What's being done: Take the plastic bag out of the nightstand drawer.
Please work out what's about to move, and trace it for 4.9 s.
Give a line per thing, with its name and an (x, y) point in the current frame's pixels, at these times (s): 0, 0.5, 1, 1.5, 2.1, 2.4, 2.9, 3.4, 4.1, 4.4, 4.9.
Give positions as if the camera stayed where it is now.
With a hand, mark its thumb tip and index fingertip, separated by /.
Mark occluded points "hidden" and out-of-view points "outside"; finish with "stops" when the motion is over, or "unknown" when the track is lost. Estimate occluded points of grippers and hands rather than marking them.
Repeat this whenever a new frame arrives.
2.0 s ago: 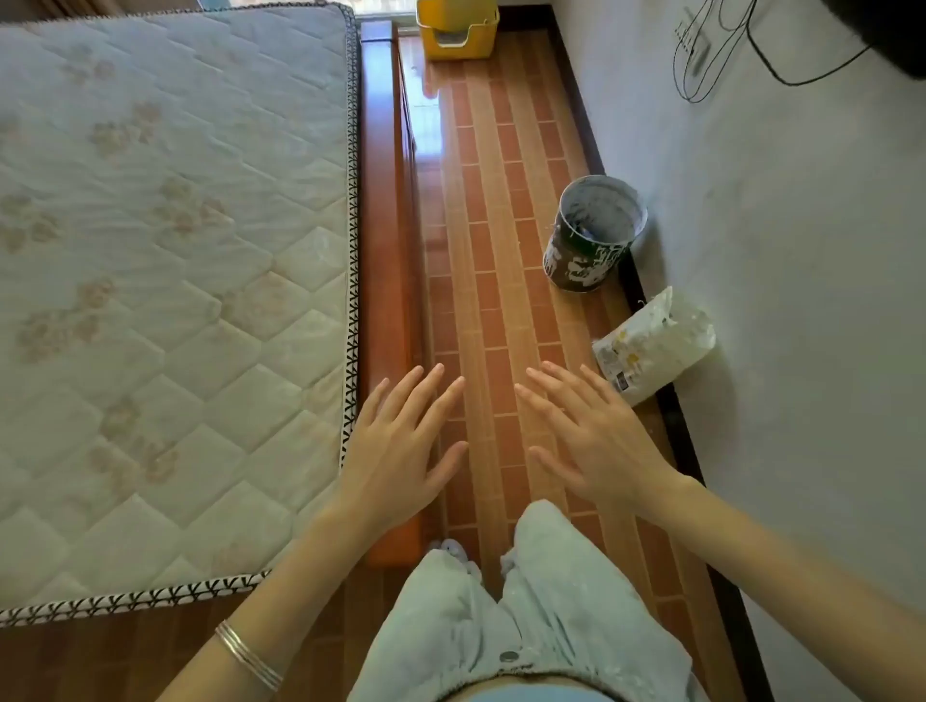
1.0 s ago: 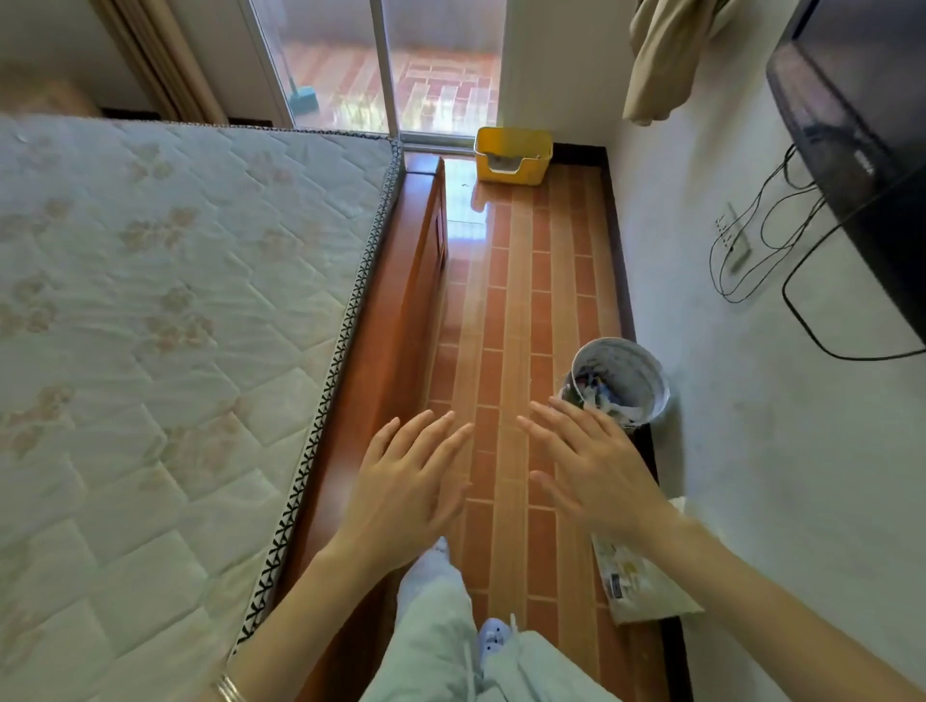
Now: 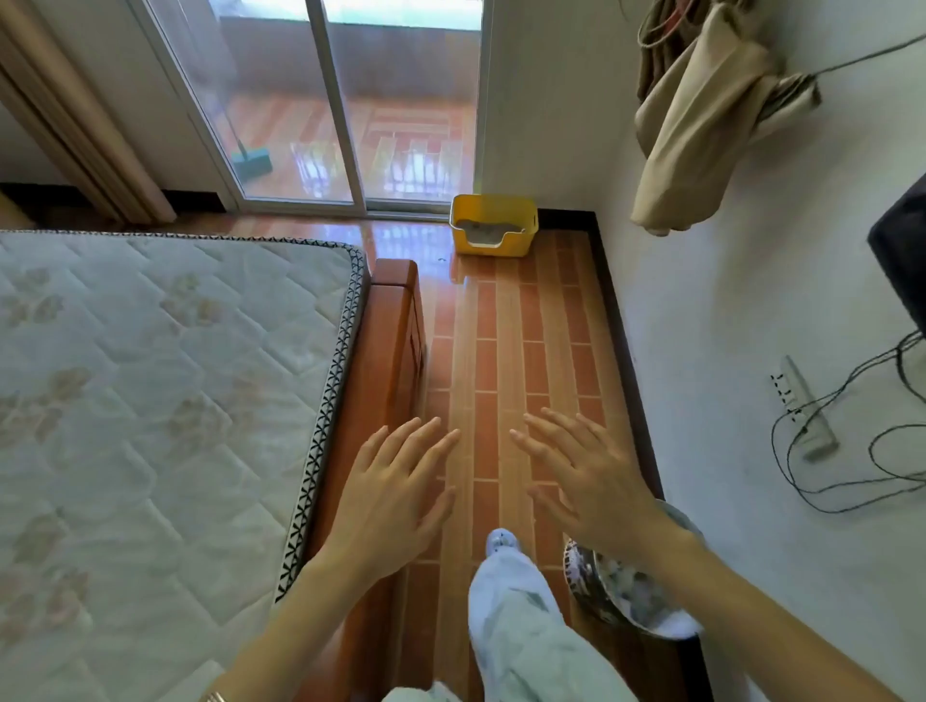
left hand: (453, 485)/(453, 437) (506, 255)/(497, 238) (455, 131)/(452, 122) (447, 99)/(440, 94) (397, 59)/(385, 58) (337, 43)/(325, 46) (252, 26)/(240, 31) outside outside outside outside
right hand: (525, 483)/(515, 435) (538, 261)/(528, 231) (495, 137)/(488, 118) (477, 110)/(468, 94) (418, 48)/(405, 42) (359, 37)/(345, 32) (275, 30)/(259, 24) outside (31, 3)/outside (1, 16)/outside outside

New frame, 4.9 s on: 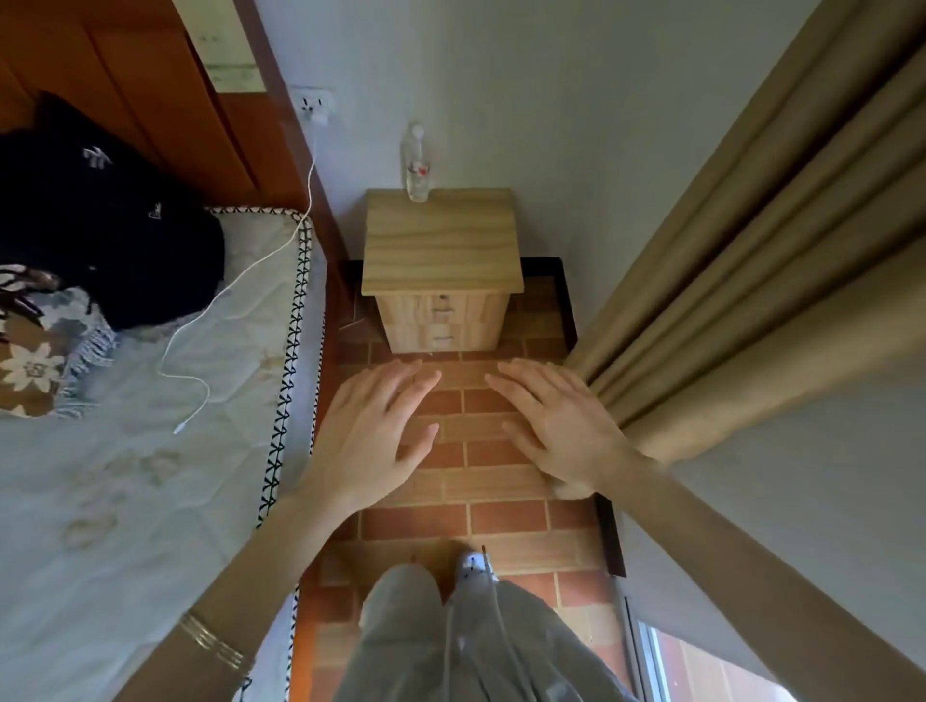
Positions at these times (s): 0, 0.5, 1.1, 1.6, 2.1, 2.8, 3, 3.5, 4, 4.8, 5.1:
wooden nightstand drawer: (443, 308) (443, 308) (443, 308) (443, 311) (450, 343) (444, 336) stops
clear plastic bag: hidden hidden hidden hidden (446, 317) (446, 317) (446, 317) (449, 328) (439, 318) (450, 373) (447, 370)
left hand: (433, 422)/(430, 380) (399, 281)/(402, 264) (415, 328)/(417, 311) (422, 337)/(422, 325) (421, 359)/(423, 347) (429, 330)/(435, 316) (431, 328)/(440, 315) (422, 333)/(440, 324) (415, 332)/(428, 322) (424, 369)/(425, 351) (421, 366)/(425, 347)
right hand: (510, 426)/(495, 381) (450, 301)/(443, 277) (437, 324)/(434, 306) (437, 336)/(440, 311) (437, 374)/(442, 347) (462, 343)/(462, 322) (461, 339)/(466, 321) (459, 334)/(461, 328) (450, 325)/(453, 308) (468, 381)/(466, 374) (466, 375)/(464, 370)

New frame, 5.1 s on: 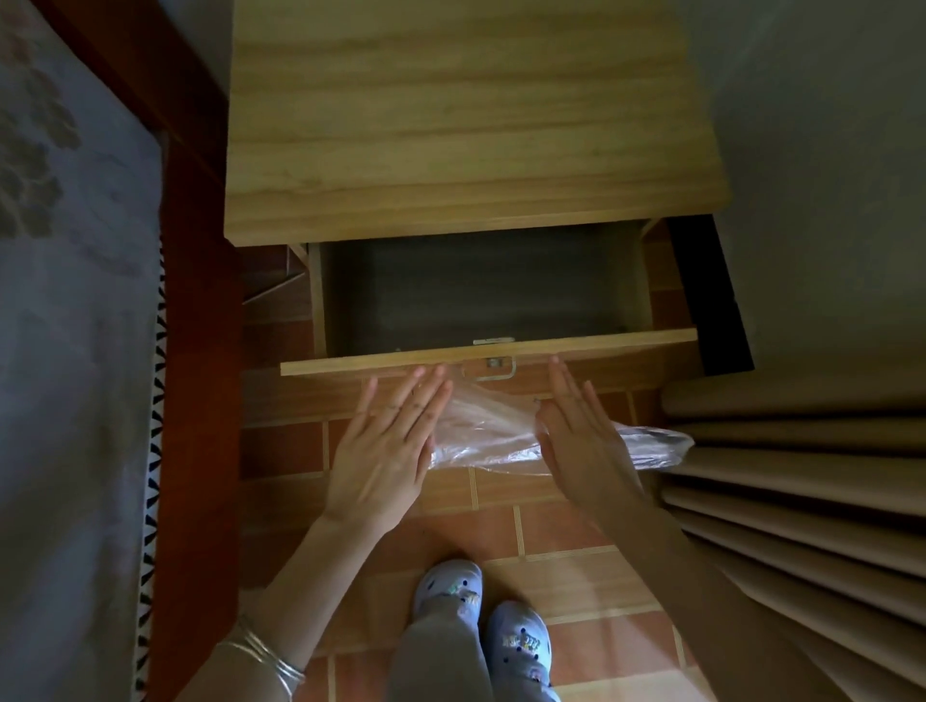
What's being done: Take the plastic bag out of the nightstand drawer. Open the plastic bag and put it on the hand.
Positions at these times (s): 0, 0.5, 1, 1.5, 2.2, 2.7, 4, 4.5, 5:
wooden nightstand drawer: (492, 349) (485, 266) (512, 246) (512, 246) (512, 246) hidden hidden hidden hidden
clear plastic bag: (503, 437) (500, 360) (599, 325) hidden hidden hidden hidden hidden hidden
left hand: (435, 435)/(442, 379) (438, 338)/(432, 281) (524, 304)/(520, 227) unknown
right hand: (553, 446)/(548, 434) (541, 345)/(534, 326) (647, 338)/(653, 328) unknown

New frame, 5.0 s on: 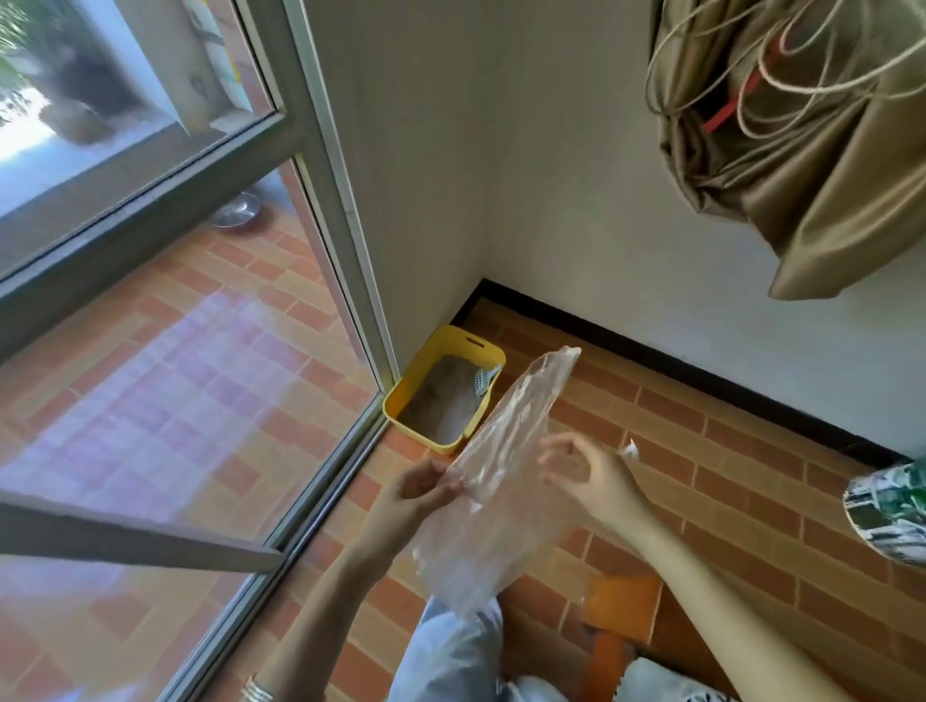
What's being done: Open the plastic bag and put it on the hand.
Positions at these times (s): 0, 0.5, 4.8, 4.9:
clear plastic bag: (499, 492) (468, 350) (498, 453) (497, 454)
left hand: (464, 482)/(468, 481) (426, 345)/(414, 323) (502, 467)/(500, 467) (503, 469)/(503, 463)
right hand: (537, 477)/(537, 444) (501, 343)/(498, 341) (508, 432)/(505, 430) (510, 435)/(503, 440)

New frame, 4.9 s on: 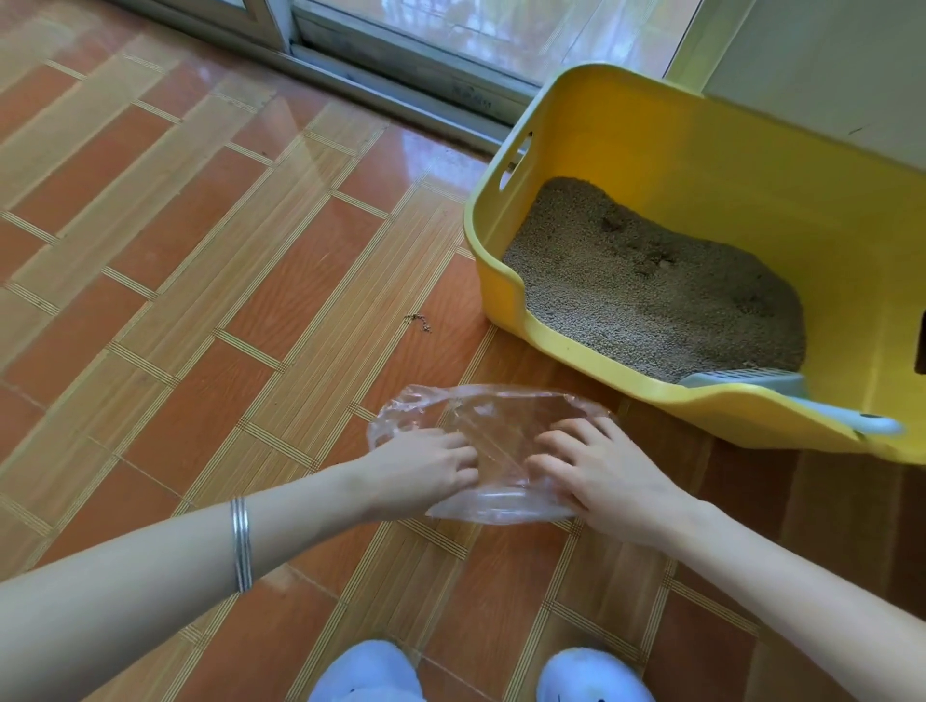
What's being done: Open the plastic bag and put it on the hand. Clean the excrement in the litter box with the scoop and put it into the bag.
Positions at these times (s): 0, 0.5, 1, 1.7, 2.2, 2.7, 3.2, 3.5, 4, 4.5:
clear plastic bag: (495, 454) (499, 466) (506, 431) (506, 442) (506, 439) (518, 454) (507, 442) stops
light blue litter scoop: (778, 391) (778, 391) (778, 391) (778, 391) (778, 391) (778, 391) (778, 391) (761, 383) (777, 330) (738, 348)
left hand: (444, 469)/(468, 472) (448, 521)/(466, 469) (430, 468)/(441, 467) (440, 464)/(447, 412) (434, 471)/(445, 450) (480, 454)/(501, 437) (584, 367)/(582, 345) (541, 316)/(532, 307) (545, 311)/(528, 310) (508, 345)/(525, 311)
right hand: (560, 498)/(541, 473) (538, 501)/(548, 494) (562, 479)/(571, 479) (572, 451)/(576, 432) (572, 480)/(582, 458) (584, 451)/(565, 424) (757, 375)/(749, 366) (764, 399)/(742, 374) (797, 328)/(795, 320) (745, 341)/(745, 325)

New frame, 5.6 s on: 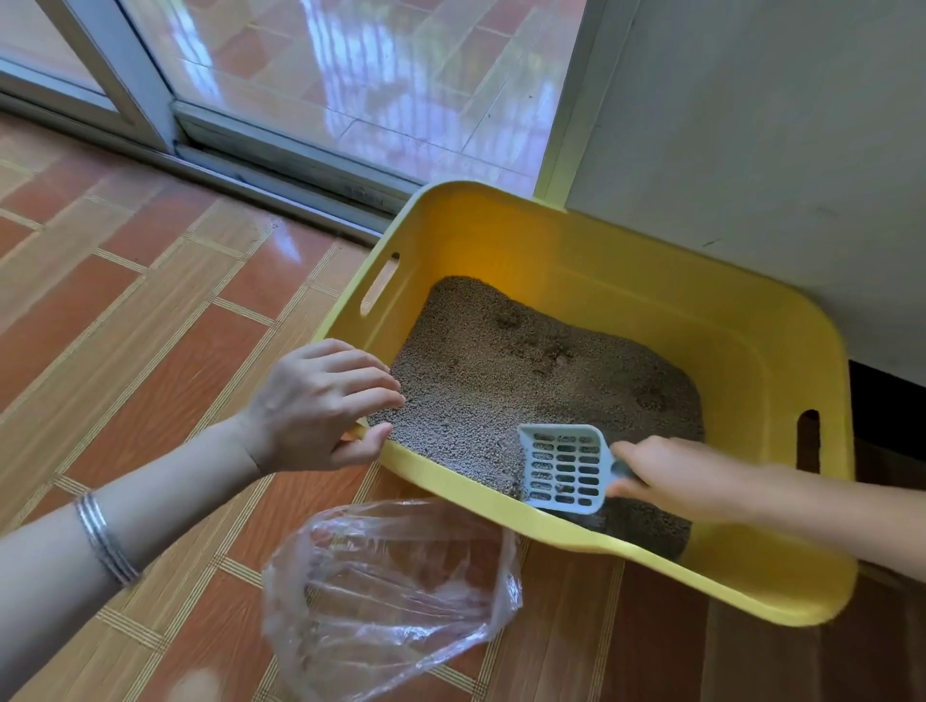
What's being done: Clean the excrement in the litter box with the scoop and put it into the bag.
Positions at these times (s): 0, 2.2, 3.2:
light blue litter scoop: (576, 468) (549, 451) (491, 407)
left hand: (397, 416)/(396, 410) (390, 415)/(389, 413) (391, 412)/(365, 417)
right hand: (599, 483)/(620, 476) (552, 465)/(573, 475) (515, 432)/(536, 438)

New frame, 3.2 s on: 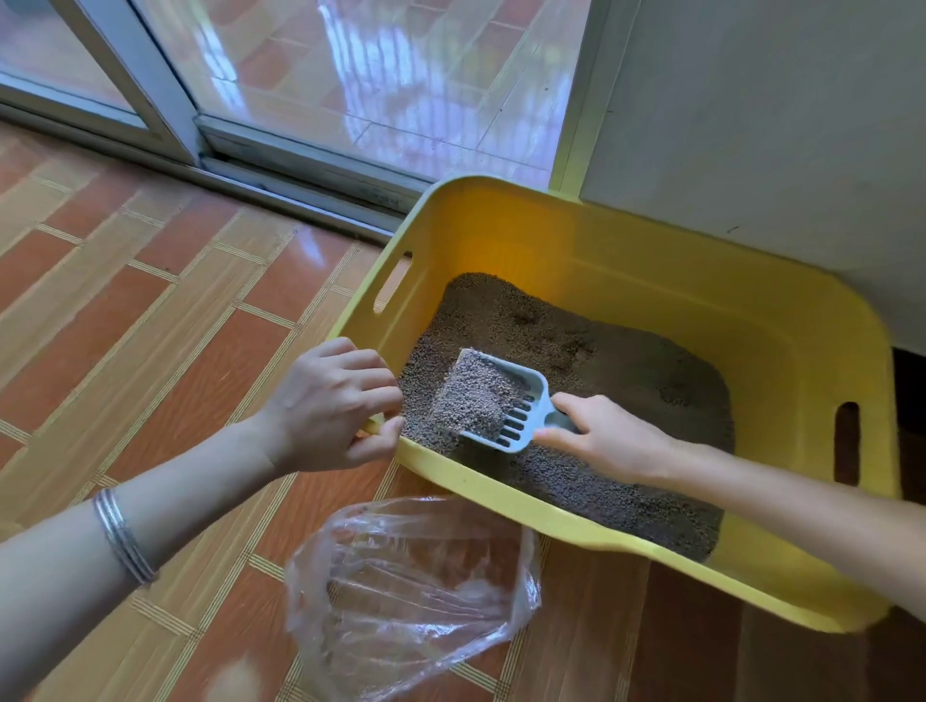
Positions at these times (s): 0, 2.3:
light blue litter scoop: (506, 404) (438, 527)
left hand: (405, 410)/(381, 415) (334, 559)/(358, 500)
right hand: (532, 429)/(554, 435) (491, 507)/(474, 499)

